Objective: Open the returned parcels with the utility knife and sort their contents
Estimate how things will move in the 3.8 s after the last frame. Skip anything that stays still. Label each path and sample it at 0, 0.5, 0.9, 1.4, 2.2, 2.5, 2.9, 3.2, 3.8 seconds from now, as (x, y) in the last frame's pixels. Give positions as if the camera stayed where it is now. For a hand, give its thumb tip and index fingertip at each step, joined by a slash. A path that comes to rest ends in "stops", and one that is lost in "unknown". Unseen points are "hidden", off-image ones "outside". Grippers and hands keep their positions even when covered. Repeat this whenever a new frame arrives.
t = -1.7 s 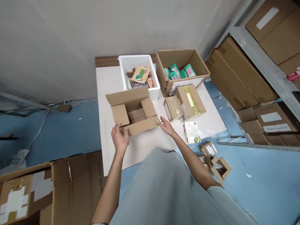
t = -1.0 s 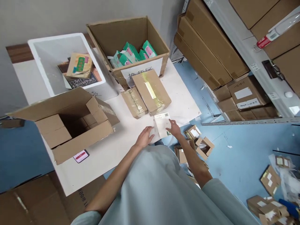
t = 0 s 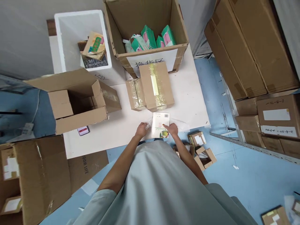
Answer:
white book with fruit cover: (160, 125) (147, 132) (119, 130) (94, 135) (113, 119) (120, 126) (121, 116) (122, 120) (119, 115)
white foam wrapping sheet: (149, 125) (154, 130) stops
left hand: (149, 128)/(149, 126) (140, 124)/(139, 120) (108, 133)/(111, 126) (71, 139)/(95, 132) (97, 143)/(95, 123) (76, 138)/(91, 123) (98, 130)/(104, 122) (108, 128)/(109, 119) (75, 133)/(79, 126)
right hand: (164, 125)/(168, 127) (150, 132)/(152, 127) (123, 135)/(128, 128) (99, 145)/(82, 150) (89, 130)/(100, 119) (101, 133)/(111, 119) (104, 135)/(113, 115) (108, 134)/(111, 122) (99, 131)/(105, 122)

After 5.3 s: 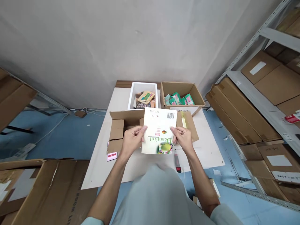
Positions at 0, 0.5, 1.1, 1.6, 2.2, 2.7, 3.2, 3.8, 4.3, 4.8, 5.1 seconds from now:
open cardboard box: (124, 128) (124, 128) (124, 128) (124, 128) (124, 128) (124, 128) (124, 128) (124, 128) (133, 134) (142, 137) (181, 152)
white book with fruit cover: (159, 131) (155, 147) (148, 98) stops
white foam wrapping sheet: (197, 153) (197, 153) (197, 153) (197, 153) (197, 149) (175, 144) (140, 129) (141, 128) (149, 129) stops
left hand: (148, 127)/(146, 136) (143, 143)/(145, 146) (139, 112)/(138, 106) (166, 162)/(165, 160) (183, 163)/(184, 152) (170, 146)/(167, 143) (131, 136)/(129, 133) (124, 135)/(126, 133) (115, 137)/(113, 132) (119, 139)/(120, 132) (175, 158)/(172, 144)
right hand: (171, 127)/(172, 136) (165, 142)/(161, 144) (157, 110)/(154, 104) (186, 161)/(192, 156) (186, 159)/(186, 159) (185, 143)/(183, 140) (146, 143)/(150, 130) (130, 134)/(129, 132) (145, 132)/(148, 132) (164, 152)/(160, 146) (212, 201)/(210, 185)

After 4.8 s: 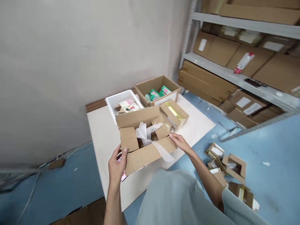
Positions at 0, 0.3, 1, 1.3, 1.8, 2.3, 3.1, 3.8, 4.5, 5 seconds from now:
open cardboard box: (145, 139) (181, 132) (243, 166) stops
small narrow taped parcel: (165, 122) (165, 122) (165, 122) (165, 122) (165, 122) (165, 122) (161, 130) (162, 150) (159, 153) (158, 155)
left hand: (127, 148)/(123, 144) (180, 134)/(173, 127) (258, 162)/(255, 158) (224, 152)/(220, 149) (178, 148)/(175, 146) (159, 149)/(156, 148) (159, 136)/(150, 130) (163, 163)/(154, 159) (147, 161)/(148, 162) (151, 173)/(150, 169)
right hand: (170, 135)/(165, 134) (218, 145)/(213, 138) (277, 190)/(270, 187) (234, 162)/(230, 160) (180, 135)/(180, 135) (168, 127)/(167, 130) (170, 130)/(167, 131) (175, 150)/(170, 142) (166, 147)/(167, 150) (170, 154)/(169, 153)

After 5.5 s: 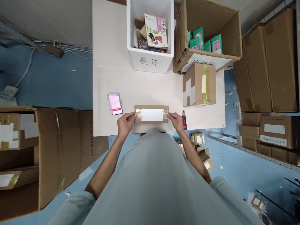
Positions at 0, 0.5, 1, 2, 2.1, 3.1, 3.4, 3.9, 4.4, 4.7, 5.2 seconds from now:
small narrow taped parcel: (151, 114) (151, 113) (163, 113) (148, 112) (144, 113) (154, 117) (153, 113) stops
larger yellow-taped parcel: (199, 84) (199, 84) (199, 84) (199, 84) (199, 84) (199, 84) (199, 84) (198, 86) (208, 89) stops
red and black utility knife: (184, 120) (184, 120) (184, 120) (184, 120) (184, 120) (184, 120) (184, 120) (184, 120) (184, 120) (184, 120) (178, 117)
left hand: (136, 115)/(135, 113) (138, 117)/(134, 113) (166, 126)/(165, 116) (136, 120)/(135, 116) (130, 120)/(129, 116) (140, 123)/(139, 120) (141, 116)/(138, 110) (194, 103)/(190, 96) (202, 104)/(200, 100) (179, 108)/(178, 103) (139, 116)/(136, 111)
right hand: (167, 115)/(166, 113) (165, 114)/(166, 112) (177, 113)/(176, 113) (158, 119)/(155, 114) (147, 124)/(143, 118) (168, 119)/(168, 122) (166, 115)/(165, 117) (209, 99)/(211, 98) (218, 103)/(218, 103) (196, 112)/(196, 112) (176, 114)/(175, 115)

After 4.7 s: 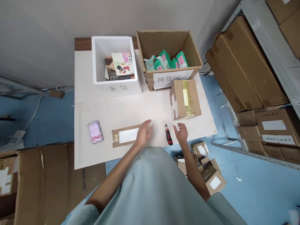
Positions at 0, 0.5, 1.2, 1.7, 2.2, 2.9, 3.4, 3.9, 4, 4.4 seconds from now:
small narrow taped parcel: (127, 136) (127, 136) (125, 144) (124, 143) (124, 143) (125, 143) (126, 142) (124, 143) (122, 144) (128, 139)
red and black utility knife: (168, 135) (156, 134) (128, 143) (116, 145) (112, 147) (146, 138) (149, 137) (144, 140) (143, 141) (138, 137)
left hand: (153, 126)/(153, 121) (115, 142)/(114, 136) (114, 149)/(117, 142) (114, 150)/(117, 141) (114, 150)/(117, 142) (113, 149)/(115, 142) (113, 148)/(113, 142) (107, 150)/(106, 143) (104, 151)/(104, 144) (117, 146)/(117, 140)
right hand: (176, 125)/(178, 124) (156, 131)/(157, 132) (131, 143)/(135, 139) (119, 147)/(124, 143) (120, 146)/(121, 144) (152, 137)/(151, 135) (150, 137)/(150, 137) unknown

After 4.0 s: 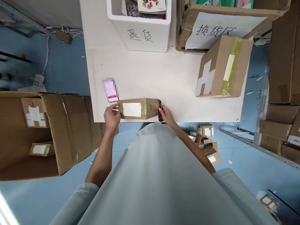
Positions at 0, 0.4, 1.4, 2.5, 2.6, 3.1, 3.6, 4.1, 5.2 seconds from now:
small narrow taped parcel: (138, 109) (145, 105) (149, 105) (149, 107) (149, 107) (148, 107) (149, 108) (148, 107) (152, 107)
red and black utility knife: (160, 111) (161, 105) (140, 117) (138, 117) (140, 121) (139, 119) (142, 122) (164, 114) (164, 111)
left hand: (119, 111)/(119, 105) (132, 109)/(132, 103) (138, 103)/(139, 98) (138, 103)/(139, 100) (138, 103)/(139, 101) (139, 103)/(138, 101) (140, 102)/(139, 101) (144, 102)/(144, 98) (157, 106)/(163, 107)
right hand: (159, 108)/(159, 112) (159, 105)/(158, 106) (138, 121)/(141, 111) (141, 126)/(143, 117) (142, 129)/(143, 117) (144, 127)/(142, 116) (147, 129)/(146, 117) (162, 119)/(163, 108) (166, 121)/(169, 109)

